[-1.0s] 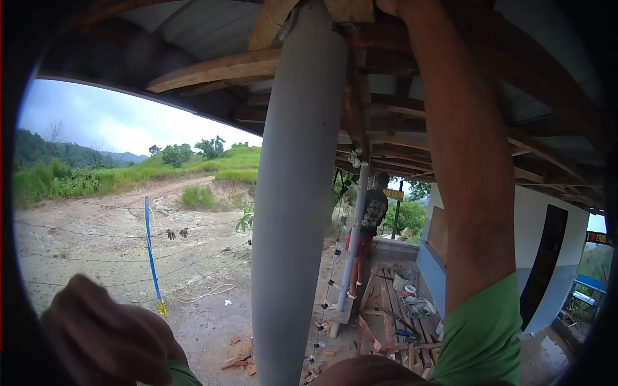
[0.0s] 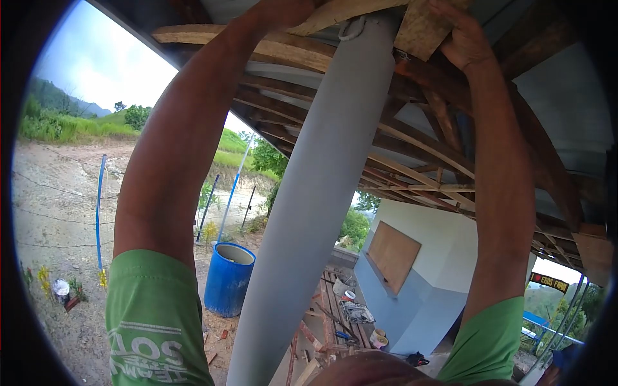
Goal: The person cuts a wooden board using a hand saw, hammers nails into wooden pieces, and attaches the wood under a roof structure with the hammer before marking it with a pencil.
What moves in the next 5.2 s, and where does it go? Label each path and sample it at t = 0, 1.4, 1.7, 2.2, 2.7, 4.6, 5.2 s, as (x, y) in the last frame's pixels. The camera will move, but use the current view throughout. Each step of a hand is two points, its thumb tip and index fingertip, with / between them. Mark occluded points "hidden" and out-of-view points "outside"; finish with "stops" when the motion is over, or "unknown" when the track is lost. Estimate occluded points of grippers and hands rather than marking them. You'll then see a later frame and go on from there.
yellow pencil: hidden (262, 19) (276, 38) (278, 47) (293, 39) hidden hidden
left hand: outside (253, 36)/(254, 38) (264, 52)/(264, 49) (261, 57)/(264, 52) (277, 38)/(273, 42) (245, 5)/(243, 7) outside
right hand: (431, 4)/(430, 8) (325, 11)/(327, 16) (327, 15)/(330, 20) (331, 19)/(337, 20) (327, 12)/(331, 14) (328, 15)/(333, 16) (318, 9)/(324, 10)

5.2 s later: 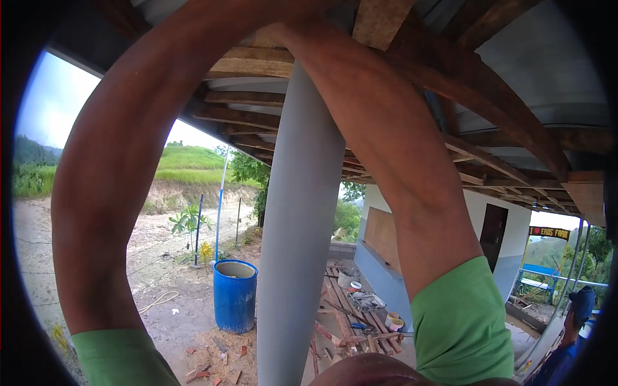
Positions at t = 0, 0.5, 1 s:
right hand: (270, 18)/(276, 18) (267, 14)/(274, 14) (258, 14)/(265, 14)

